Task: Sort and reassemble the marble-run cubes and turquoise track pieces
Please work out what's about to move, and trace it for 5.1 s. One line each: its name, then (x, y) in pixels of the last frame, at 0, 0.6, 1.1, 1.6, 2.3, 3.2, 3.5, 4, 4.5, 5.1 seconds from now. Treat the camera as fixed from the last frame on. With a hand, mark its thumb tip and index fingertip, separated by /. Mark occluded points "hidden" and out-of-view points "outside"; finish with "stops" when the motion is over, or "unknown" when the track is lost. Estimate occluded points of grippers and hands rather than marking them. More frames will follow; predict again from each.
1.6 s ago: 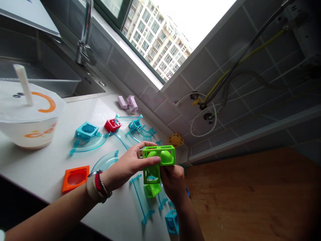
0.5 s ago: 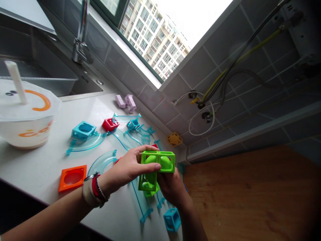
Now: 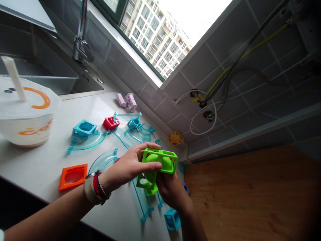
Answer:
green three-cube assembly: (155, 166) (166, 188) (147, 154) (157, 168) (154, 159) (155, 157) (157, 156) (153, 152) (153, 169) (153, 167)
single green cube: (151, 191) (151, 191) (151, 191) (151, 191) (151, 191) (151, 191) (151, 191) (151, 191) (152, 192) (175, 194)
left hand: (163, 165)/(161, 149) (164, 202)/(167, 168) (153, 144)/(153, 142) (158, 153)/(153, 155) (159, 153)/(147, 147) (159, 154)/(149, 147) (163, 158)/(154, 143) (159, 154)/(150, 142) (162, 171)/(150, 160) (159, 167)/(148, 157)
right hand: (155, 172)/(148, 162) (150, 193)/(143, 179) (149, 189)/(151, 161) (161, 171)/(158, 171) (166, 174)/(167, 158) (162, 172)/(159, 159) (168, 171)/(164, 160) (155, 183)/(154, 185) (151, 194)/(150, 187) (164, 192)/(163, 191)

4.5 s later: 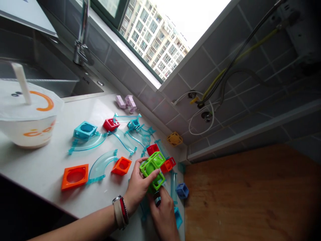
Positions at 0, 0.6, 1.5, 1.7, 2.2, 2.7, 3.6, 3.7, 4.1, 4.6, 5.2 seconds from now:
green three-cube assembly: (153, 169) (153, 167) (157, 159) (158, 157) (156, 155) (158, 161) (156, 160) (158, 160) (157, 160) (157, 159) (154, 158)
single green cube: (152, 191) (173, 191) (181, 175) (181, 173) (179, 172) (176, 171) (179, 169) (178, 169) (175, 169) (178, 171) (180, 171)
left hand: (162, 170)/(150, 160) (159, 167)/(148, 158) (163, 155)/(153, 146) (166, 155)/(156, 145) (163, 153)/(155, 143) (166, 160)/(158, 150) (163, 156)/(160, 150) (164, 157)/(161, 150) (164, 156)/(163, 150) (160, 153)/(163, 155) (161, 154)/(160, 149)
right hand: (151, 194)/(150, 188) (164, 191)/(163, 191) (171, 182)/(167, 182) (171, 179)/(169, 178) (174, 179)/(171, 174) (169, 179)/(167, 178) (169, 177)/(170, 173) (168, 177)/(169, 173) (168, 177)/(170, 173) (169, 181)/(167, 170) (167, 181)/(175, 173)

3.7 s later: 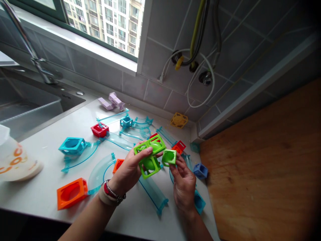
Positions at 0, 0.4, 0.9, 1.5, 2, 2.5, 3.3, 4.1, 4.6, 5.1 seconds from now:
green three-cube assembly: (149, 153) (149, 153) (147, 152) (145, 151) (150, 156) (151, 158) (152, 161) (149, 166) (148, 164) (151, 163)
single green cube: (169, 158) (164, 159) (165, 162) (170, 161) (165, 164) (166, 166) (164, 169) (160, 175) (159, 177) (162, 176)
left hand: (154, 147)/(153, 140) (153, 147)/(155, 139) (147, 146)/(153, 145) (150, 145)/(151, 139) (156, 153)/(151, 144) (157, 153)/(152, 146) (156, 153)/(153, 148) (143, 145)/(150, 150) (134, 144)/(149, 149) (137, 141)/(153, 147)
right hand: (171, 165)/(173, 160) (171, 165)/(174, 160) (171, 170)/(169, 158) (169, 171)/(179, 159) (163, 174)/(172, 164) (165, 176)/(170, 163) (161, 177)/(170, 157) (156, 183)/(165, 162) (155, 186)/(165, 165) (159, 182)/(171, 161)

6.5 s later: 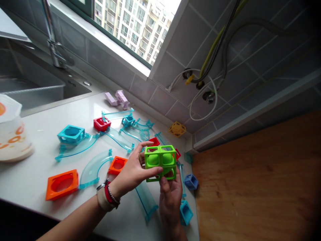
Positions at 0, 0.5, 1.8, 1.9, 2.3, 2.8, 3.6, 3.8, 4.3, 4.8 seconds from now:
green three-cube assembly: (159, 159) (159, 157) (151, 164) (151, 163) (151, 163) (152, 164) (156, 164) (155, 164) (157, 165) (156, 169)
single green cube: (169, 173) (169, 169) (156, 177) (156, 177) (155, 178) (155, 178) (161, 179) (160, 178) (162, 182) (162, 186)
left hand: (164, 169)/(154, 145) (159, 159)/(155, 148) (153, 151)/(151, 153) (153, 151)/(151, 153) (153, 152)/(150, 152) (153, 152)/(150, 153) (161, 165)/(155, 153) (160, 164)/(155, 152) (162, 168)/(158, 155) (161, 176)/(159, 158)
right hand: (163, 176)/(174, 160) (163, 177)/(174, 161) (161, 178)/(164, 167) (161, 177)/(163, 166) (160, 177)/(163, 166) (161, 178)/(164, 166) (169, 176)/(170, 166) (169, 176)/(169, 165) (175, 176)/(171, 162) (173, 179)/(167, 163)

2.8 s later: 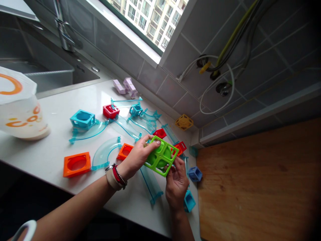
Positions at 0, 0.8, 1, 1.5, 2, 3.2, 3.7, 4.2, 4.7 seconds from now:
green three-cube assembly: (160, 153) (163, 153) (163, 153) (165, 155) (164, 158) (171, 162) (170, 164) (161, 162) (156, 152)
single green cube: (163, 167) (168, 168) (168, 167) (169, 171) (169, 174) (174, 177) (173, 179) (165, 180) (171, 166)
left hand: (163, 142)/(158, 142) (169, 155)/(163, 143) (169, 153)/(163, 142) (171, 157)/(166, 145) (170, 164)/(167, 148) (174, 176)/(171, 151) (170, 179)/(164, 140) (164, 175)/(158, 136) (157, 167)/(155, 136)
right hand: (168, 167)/(172, 157) (176, 166)/(177, 157) (176, 166)/(176, 156) (181, 166)/(178, 153) (179, 169)/(174, 153) unknown

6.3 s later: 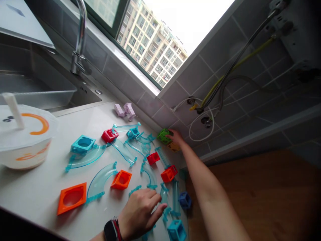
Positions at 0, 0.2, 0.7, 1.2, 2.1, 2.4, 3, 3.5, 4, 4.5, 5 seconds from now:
dark blue cube: (185, 200) (185, 200) (185, 200) (185, 200) (185, 200) (185, 200) (185, 200) (186, 200) (186, 199) (194, 193) (184, 220)
left hand: (165, 205)/(158, 210) (166, 208)/(160, 214) (167, 211)/(161, 217) (168, 220)/(161, 224) (165, 218)/(160, 219) (164, 215)/(160, 219) (160, 212)/(157, 218) (158, 203)/(155, 207) (159, 202)/(154, 205) (161, 202)/(157, 203) (177, 211)/(173, 200)
right hand: (166, 133)/(167, 130) (167, 135)/(168, 132) (171, 137)/(172, 134) (172, 140)/(173, 136) (174, 140)/(175, 138) (173, 141)/(175, 138) (180, 147)/(181, 141) (186, 178)/(185, 174) (188, 202)/(188, 192) (197, 198)/(200, 188) (196, 235)/(193, 207)

